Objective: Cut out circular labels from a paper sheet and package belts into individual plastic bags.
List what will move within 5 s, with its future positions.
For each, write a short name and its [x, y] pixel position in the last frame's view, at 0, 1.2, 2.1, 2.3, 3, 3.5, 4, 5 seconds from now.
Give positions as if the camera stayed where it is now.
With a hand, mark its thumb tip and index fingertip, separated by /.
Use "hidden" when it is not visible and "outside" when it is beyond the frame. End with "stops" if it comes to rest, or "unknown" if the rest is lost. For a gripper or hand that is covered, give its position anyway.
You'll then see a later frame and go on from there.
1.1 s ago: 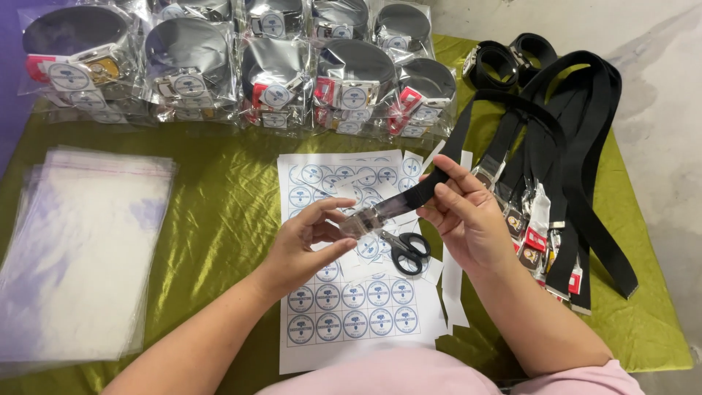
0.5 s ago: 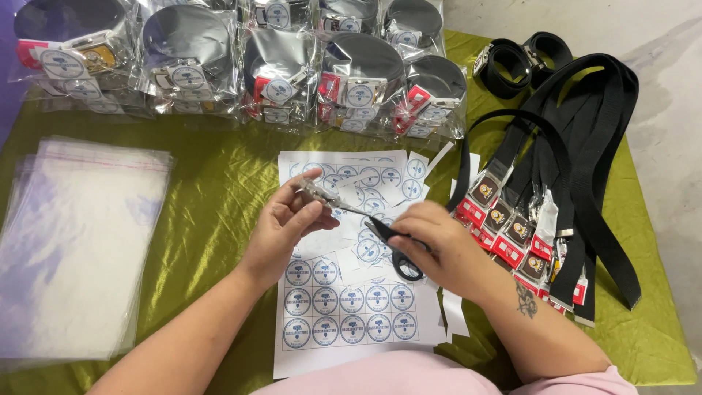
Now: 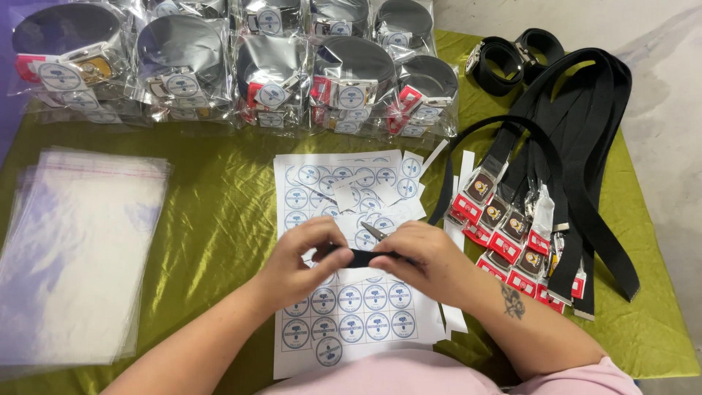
black belt with silver buckle: [448, 181] [396, 214] [357, 257] [358, 249] [329, 258] [335, 285] [372, 291] [360, 269]
cut-out round blue and white label: [328, 351] [319, 348] [331, 281] [331, 281] [331, 281] [331, 281] hidden hidden
left hand: [352, 254]/[352, 255] [319, 356]/[318, 308] [314, 267]/[310, 269] [290, 275]/[290, 257] [263, 272]/[256, 279] [276, 294]/[303, 303] [342, 283]/[347, 283] [352, 287]/[354, 290]
right hand: [373, 260]/[372, 253] [407, 216]/[414, 215] [385, 254]/[392, 252] [399, 244]/[405, 241] [455, 232]/[452, 222] [543, 186]/[533, 183] [435, 215]/[424, 208] [388, 281]/[375, 274]

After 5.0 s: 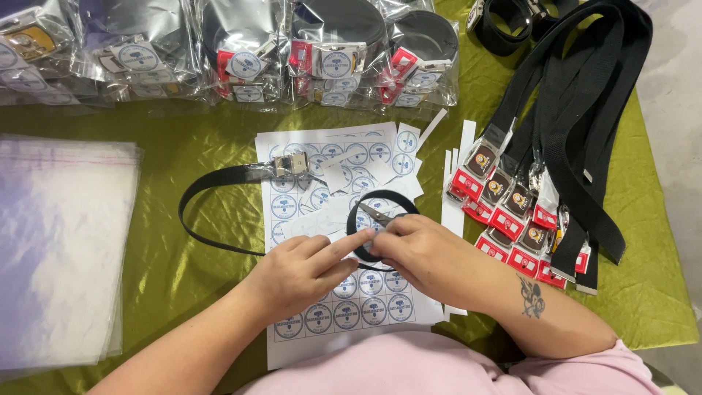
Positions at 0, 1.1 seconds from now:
black belt with silver buckle: [356, 244] [326, 219]
right hand: [387, 254]/[372, 247] [368, 250]/[369, 238]

